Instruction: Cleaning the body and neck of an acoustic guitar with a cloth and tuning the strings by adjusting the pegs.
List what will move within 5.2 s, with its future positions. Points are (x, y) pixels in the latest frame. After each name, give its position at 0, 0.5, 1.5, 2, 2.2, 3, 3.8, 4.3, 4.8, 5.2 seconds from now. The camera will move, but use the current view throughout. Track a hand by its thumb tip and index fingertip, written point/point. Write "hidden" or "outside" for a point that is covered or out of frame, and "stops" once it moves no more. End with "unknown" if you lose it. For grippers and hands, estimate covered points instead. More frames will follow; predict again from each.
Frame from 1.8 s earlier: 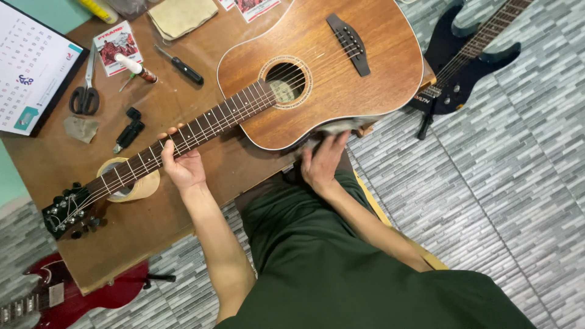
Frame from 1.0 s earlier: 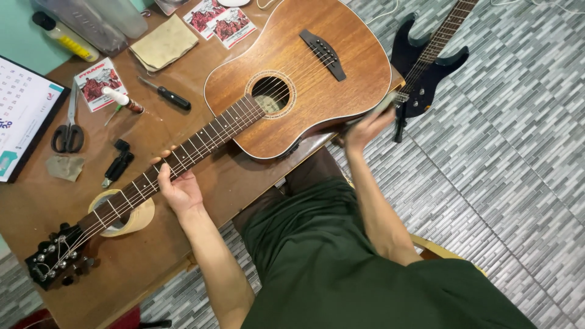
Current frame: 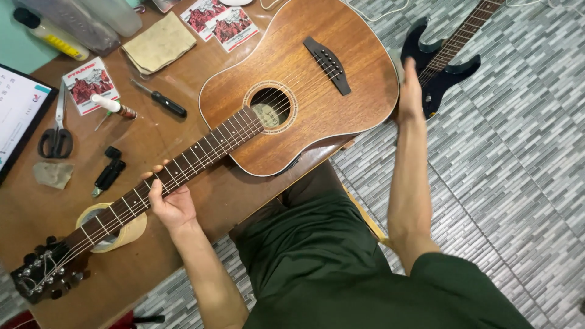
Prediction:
brown wooden acoustic guitar: (270, 107) (266, 104) (258, 108) (264, 107) (266, 107) (268, 105) (258, 108) (240, 113) (231, 114) (228, 119)
grey cleaning cloth: (403, 75) (377, 36) (382, 25) (388, 34) (388, 33) (374, 19) (352, 21) (315, 7) (249, 49) (171, 130)
left hand: (155, 181)/(148, 174) (156, 180)/(147, 174) (156, 181)/(147, 175) (158, 177)/(149, 173) (157, 176)/(148, 171) (159, 175)/(151, 170) (157, 179)/(149, 174) (152, 182)/(146, 176) (145, 180)/(141, 176) (143, 179)/(141, 175)
right hand: (404, 60)/(393, 54) (379, 11)/(359, 32) (381, 45)/(381, 33) (372, 40)/(371, 34) (368, 45)/(370, 30) (367, 34)/(364, 35) (338, 5)/(342, 28) outside/(322, 5) (227, 41)/(254, 53) (154, 124)/(189, 126)

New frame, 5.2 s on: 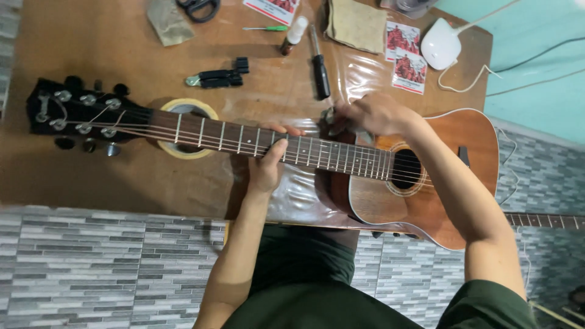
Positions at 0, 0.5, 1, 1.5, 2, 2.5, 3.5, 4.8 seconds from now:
brown wooden acoustic guitar: (404, 169) (396, 170) (407, 175) (412, 171) (411, 170) (411, 173) (417, 181) (417, 181)
grey cleaning cloth: (335, 119) (324, 134) (297, 154) (306, 143) (303, 143) (304, 147) (256, 215) (169, 97)
roll of masking tape: (188, 129) (188, 129) (188, 129) (180, 136) (153, 124) (149, 125) (145, 133) (145, 133)
left hand: (284, 139)/(280, 131) (281, 148)/(274, 123) (230, 164)/(172, 164) (215, 147)/(139, 143) (191, 137)/(124, 133) (187, 138)/(115, 129) (257, 199)/(252, 187) (116, 141)/(150, 117)
right hand: (338, 106)/(345, 127) (345, 146)/(334, 134) (284, 177)/(303, 131) (299, 163)/(310, 131) (296, 162)/(308, 130) (295, 165)/(308, 133) (279, 205)/(275, 199) (300, 180)/(314, 140)

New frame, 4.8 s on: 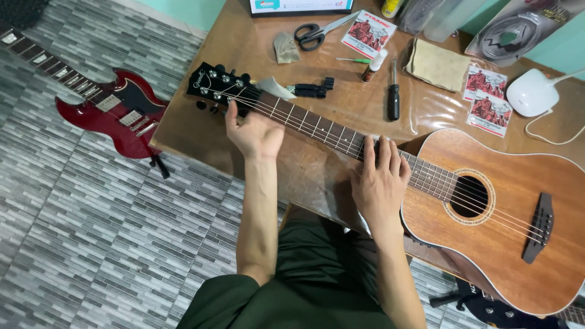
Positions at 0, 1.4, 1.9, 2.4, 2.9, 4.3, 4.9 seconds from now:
grey cleaning cloth: (272, 90) (261, 77) (241, 70) (330, 154) (306, 201) (378, 180) (376, 193)
left hand: (233, 110)/(257, 101) (253, 76)/(254, 86) (236, 72)/(242, 71) (314, 178)/(322, 172) (280, 157)/(297, 157) (378, 147)/(403, 140) (388, 179)/(385, 173)
right hand: (353, 175)/(371, 137) (358, 169)/(368, 137) (359, 170)/(368, 137) (353, 190)/(366, 155) (321, 181)/(321, 178) (407, 165)/(431, 143) (409, 165)/(433, 145)

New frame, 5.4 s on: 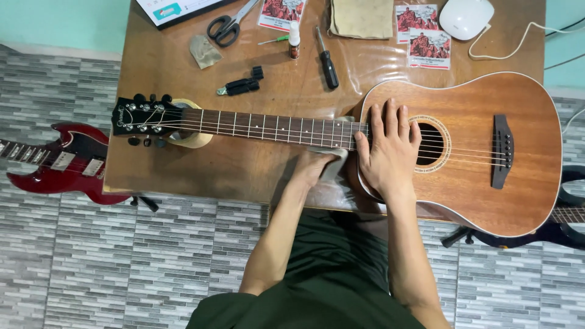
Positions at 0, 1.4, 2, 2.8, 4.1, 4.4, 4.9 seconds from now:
grey cleaning cloth: (335, 160) (333, 173) (330, 175) (327, 177) stops
left hand: (344, 153)/(335, 141) (340, 152)/(340, 139) (341, 152)/(336, 137) (339, 151)/(337, 141) (341, 149)/(333, 135) (340, 147)/(332, 137) (333, 143)/(330, 138)

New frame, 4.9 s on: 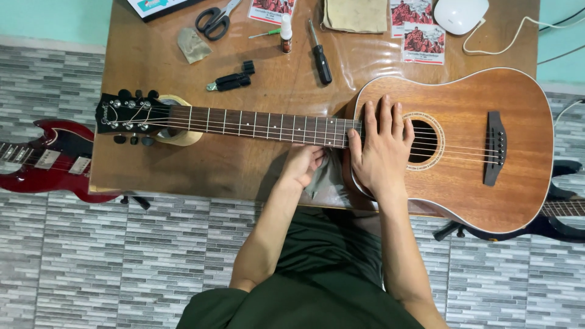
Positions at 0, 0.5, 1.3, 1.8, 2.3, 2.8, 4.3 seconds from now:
grey cleaning cloth: (320, 175) (330, 173) (332, 170) (332, 171) (330, 172) (329, 179) (257, 118)
left hand: (327, 141)/(324, 136) (325, 146)/(319, 142) (330, 143)/(329, 138) (337, 142)/(336, 135) (337, 145)/(338, 136) (331, 154)/(328, 144) (247, 120)/(248, 114)
right hand: (349, 132)/(368, 103) (349, 131)/(368, 102) (349, 132)/(368, 103) (349, 132)/(368, 103) (348, 132)/(368, 103) (348, 132)/(368, 104) (373, 131)/(377, 121)

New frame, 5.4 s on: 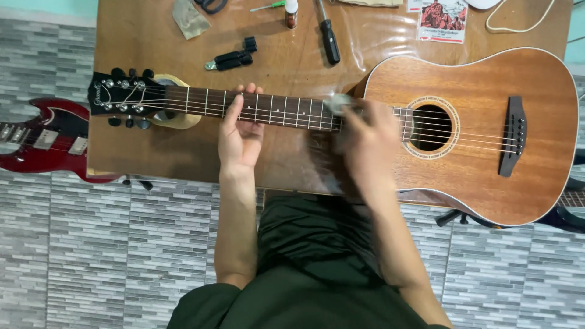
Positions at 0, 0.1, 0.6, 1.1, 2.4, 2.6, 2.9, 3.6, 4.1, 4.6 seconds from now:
brown wooden acoustic guitar: (430, 128) (430, 127) (427, 127) (426, 130) (387, 141) (380, 142) (390, 144) (402, 142) (399, 140) (384, 137)
grey cleaning cloth: (339, 110) (365, 120) (353, 113) (298, 118) (289, 111) (360, 117) (215, 103) (206, 100) (233, 110) (206, 96)
left hand: (240, 97)/(241, 87) (253, 100)/(251, 87) (298, 101)/(304, 92) (255, 97)/(257, 86) (165, 110)/(171, 93) (166, 105)/(170, 106) (150, 113)/(184, 83) (175, 110)/(196, 89) (182, 98)/(195, 100) (183, 94)/(192, 95)
right hand: (349, 113)/(342, 114) (380, 116)/(370, 115) (368, 119)/(357, 115) (314, 132)/(304, 122) (267, 132)/(258, 115) (347, 135)/(350, 122) (212, 125)/(204, 113) (215, 128)/(206, 119) (249, 116)/(234, 111) (207, 99)/(197, 103)

